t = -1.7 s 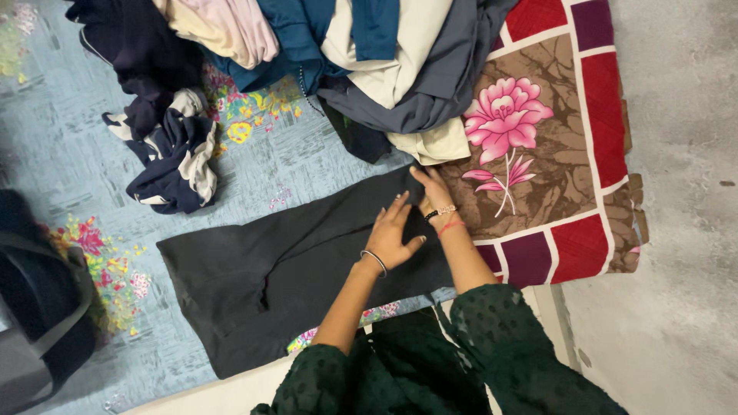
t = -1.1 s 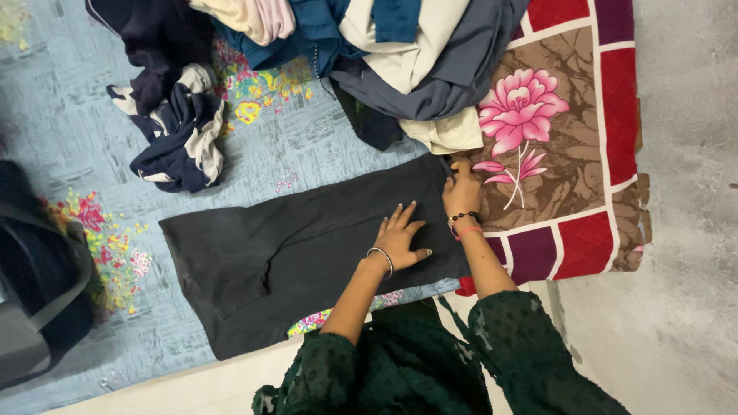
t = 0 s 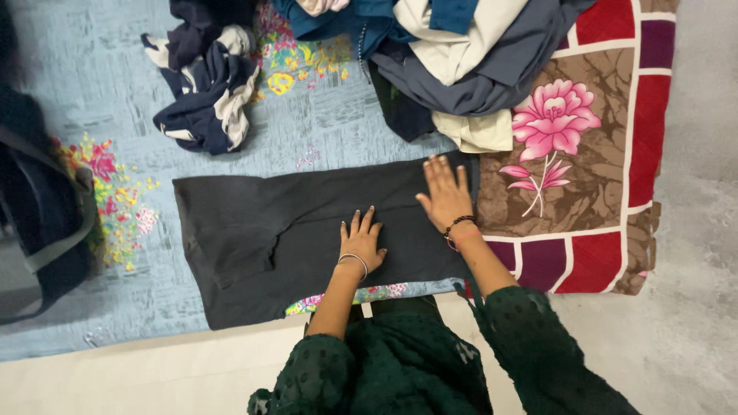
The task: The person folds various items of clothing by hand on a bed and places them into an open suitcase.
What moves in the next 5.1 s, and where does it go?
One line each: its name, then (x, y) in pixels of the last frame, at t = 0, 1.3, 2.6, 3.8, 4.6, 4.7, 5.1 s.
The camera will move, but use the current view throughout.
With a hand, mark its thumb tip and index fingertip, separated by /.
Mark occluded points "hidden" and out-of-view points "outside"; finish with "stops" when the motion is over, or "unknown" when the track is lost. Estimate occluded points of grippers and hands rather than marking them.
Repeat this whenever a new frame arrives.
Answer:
black printed T-shirt: (325, 239) (317, 241) (312, 235) (304, 243) (305, 249) (303, 250) (305, 230)
left hand: (383, 253)/(379, 225) (225, 272)/(232, 275) (204, 223)/(201, 216) (194, 298)/(191, 292) (206, 322)/(203, 331) (203, 312)/(201, 319) (195, 253)/(191, 252)
right hand: (421, 195)/(432, 161) (222, 315)/(196, 289) (191, 200)/(187, 188) (238, 308)/(229, 297) (287, 301)/(291, 301) (282, 296)/(288, 291) (263, 251)/(271, 230)

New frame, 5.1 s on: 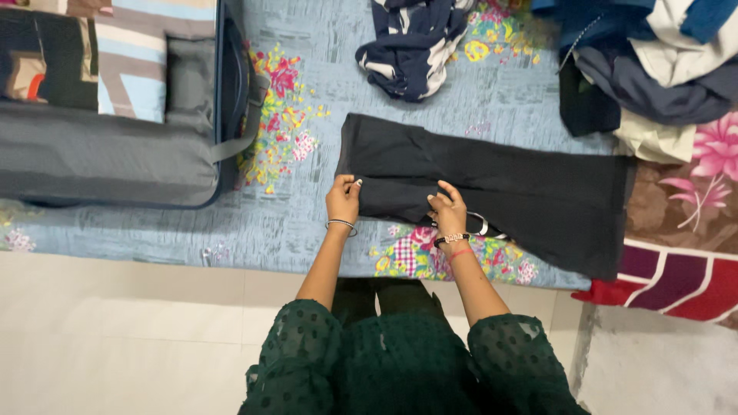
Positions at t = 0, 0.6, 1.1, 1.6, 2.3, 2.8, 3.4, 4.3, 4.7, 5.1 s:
black printed T-shirt: (487, 188) (488, 179) (498, 186) (496, 185) (499, 183) (507, 181) (490, 183) (495, 185) (470, 180) (436, 168)
left hand: (359, 182)/(352, 180) (362, 186)/(362, 148) (376, 187)/(391, 163) (432, 209)/(446, 192) (448, 183)/(446, 177) (484, 200)/(480, 185) (591, 232)/(582, 218) (598, 212)/(587, 198) (534, 179)/(528, 158) (396, 157)/(402, 142)
right hand: (429, 198)/(438, 182) (418, 205)/(425, 176) (441, 208)/(446, 189) (513, 249)/(520, 230) (631, 242)/(630, 237) (648, 222)/(672, 209) (622, 212)/(643, 206) (620, 206)/(626, 185) (528, 198)/(543, 162) (394, 191)/(411, 146)

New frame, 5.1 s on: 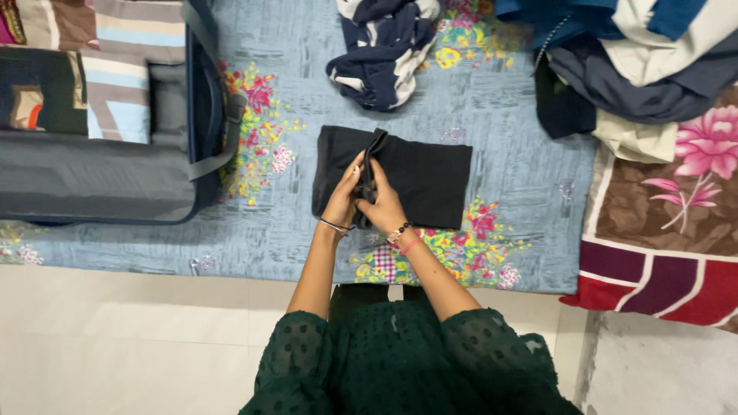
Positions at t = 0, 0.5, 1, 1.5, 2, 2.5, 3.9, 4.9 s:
black printed T-shirt: (398, 179) (392, 185) (388, 181) (388, 185) (381, 171) (390, 182) (397, 188) (360, 180)
left hand: (356, 171)/(364, 156) (337, 187)/(331, 154) (325, 177)/(324, 148) (334, 148)/(332, 137) (366, 170)/(360, 141) (358, 194)/(343, 162) (402, 189)/(403, 181) (343, 222)/(342, 213)
right hand: (359, 203)/(372, 158) (398, 230)/(401, 210) (441, 196)/(446, 177) (460, 155)/(454, 149) (392, 175)/(398, 148) (436, 186)/(456, 164) (460, 201)/(468, 190) (340, 200)/(347, 170)

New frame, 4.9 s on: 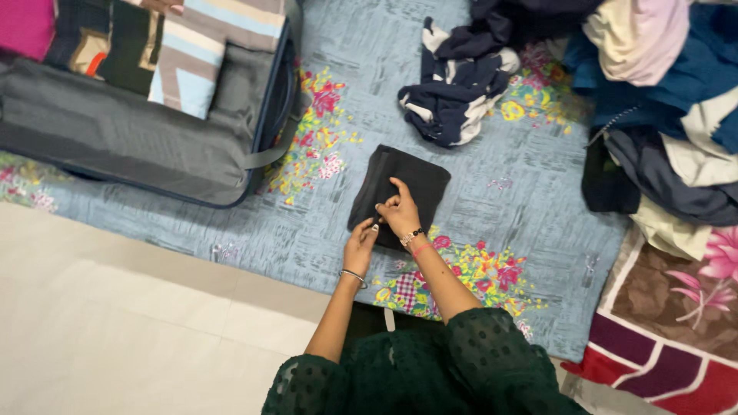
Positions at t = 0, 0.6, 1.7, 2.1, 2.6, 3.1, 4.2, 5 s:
black printed T-shirt: (400, 194) (388, 197) (399, 194) (401, 192) (391, 158) (394, 199) (399, 210) (409, 343)
left hand: (373, 230)/(372, 221) (348, 224)/(341, 212) (396, 238)/(373, 184) (395, 218)/(369, 185) (368, 180)/(378, 169) (347, 231)/(345, 224) (372, 205)/(349, 198) (366, 343)/(369, 320)
right hand: (377, 208)/(390, 181) (403, 204)/(415, 180) (400, 226)/(406, 199) (413, 206)/(412, 205) (406, 193)/(410, 161) (403, 249)/(383, 226) (430, 215)/(444, 211) (454, 357)/(449, 326)

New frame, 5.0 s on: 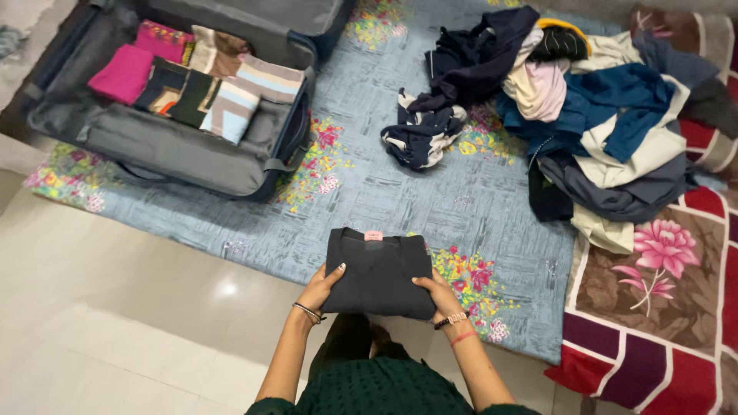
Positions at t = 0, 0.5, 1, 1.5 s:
black printed T-shirt: (378, 274) (329, 277) (229, 229) (183, 166)
left hand: (343, 266)/(346, 261) (287, 273)/(293, 263) (179, 222)/(196, 218) (135, 150)/(146, 161)
right hand: (415, 281)/(411, 264) (368, 283)/(368, 263) (265, 233)/(270, 214) (217, 173)/(225, 157)

